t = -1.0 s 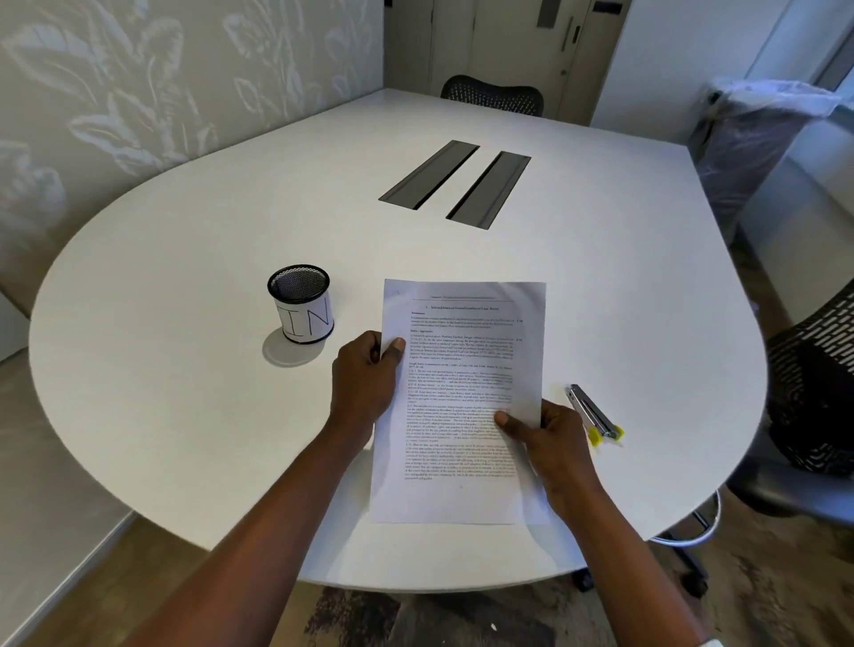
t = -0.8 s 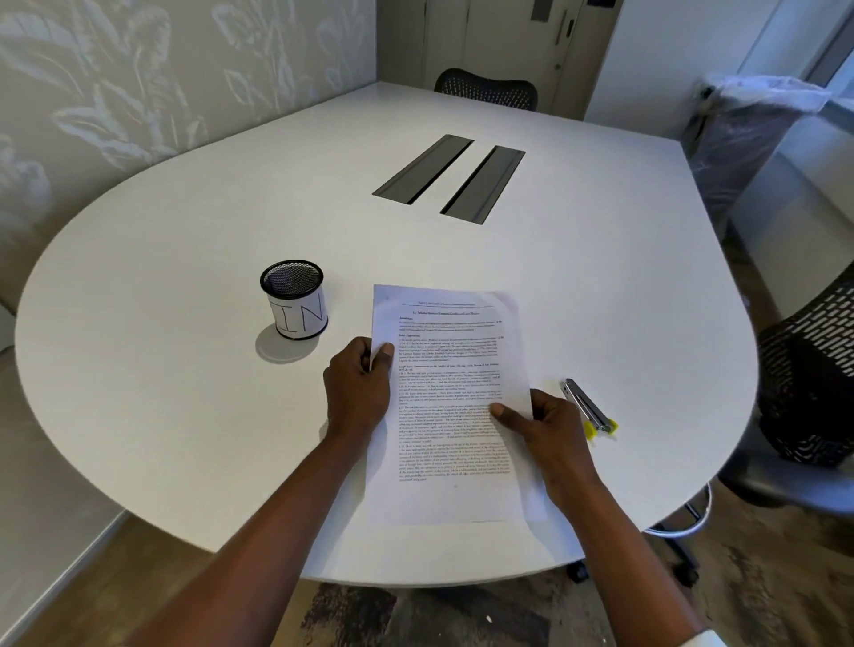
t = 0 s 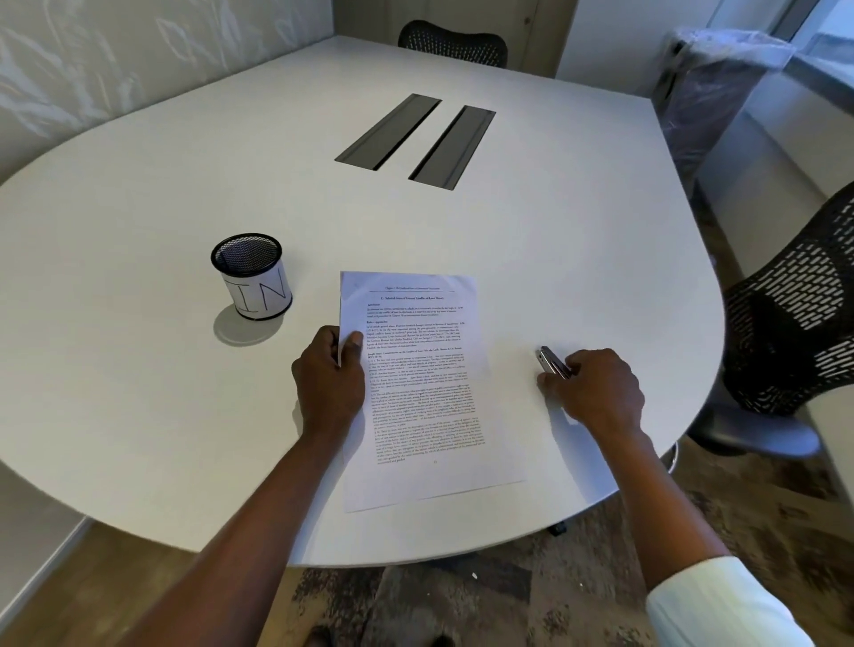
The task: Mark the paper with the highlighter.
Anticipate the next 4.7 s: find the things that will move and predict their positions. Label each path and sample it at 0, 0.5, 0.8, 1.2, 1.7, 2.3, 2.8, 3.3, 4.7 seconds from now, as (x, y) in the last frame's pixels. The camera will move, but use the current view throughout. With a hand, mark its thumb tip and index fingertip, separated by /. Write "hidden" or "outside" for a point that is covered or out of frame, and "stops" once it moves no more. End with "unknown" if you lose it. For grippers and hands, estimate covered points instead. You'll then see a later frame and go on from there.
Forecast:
silver and yellow stapler: (560, 370) (537, 349) (521, 337) (477, 331) (434, 258) (385, 252) (377, 248) (368, 254) (553, 355)
right hand: (544, 375)/(568, 387) (529, 351)/(531, 352) (506, 331)/(501, 334) (494, 311)/(465, 329) (426, 265)/(419, 247) (375, 272)/(377, 243) (365, 271)/(365, 240) (360, 279)/(359, 254) (539, 353)/(553, 357)

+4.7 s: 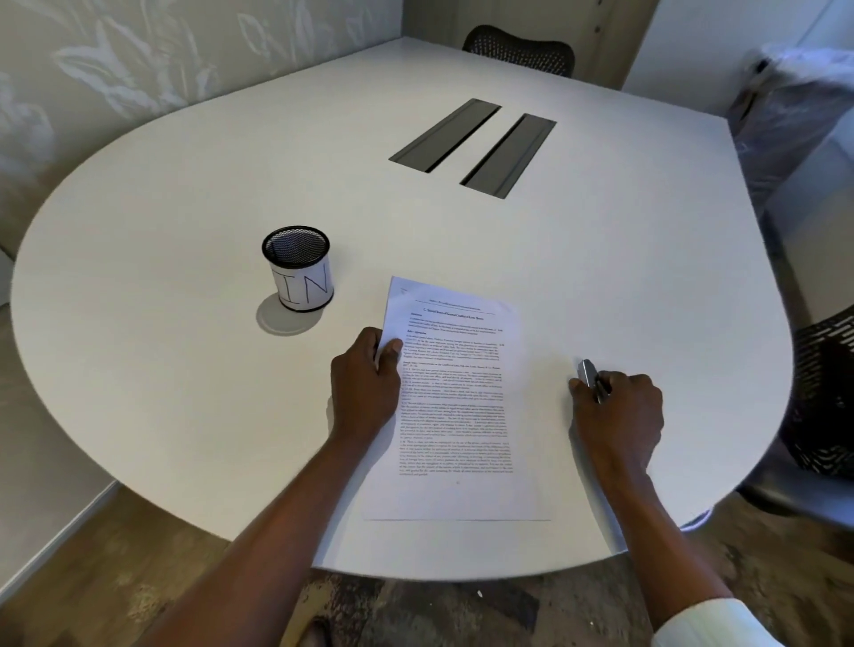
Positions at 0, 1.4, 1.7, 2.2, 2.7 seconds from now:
left hand: (389, 342)/(382, 363) (398, 314)/(397, 333) (398, 317)/(389, 337) (394, 340)/(395, 336) (390, 345)/(400, 332)
right hand: (580, 380)/(595, 385) (521, 362)/(535, 340) (517, 373)/(530, 337) (518, 375)/(509, 370) (515, 375)/(508, 366)

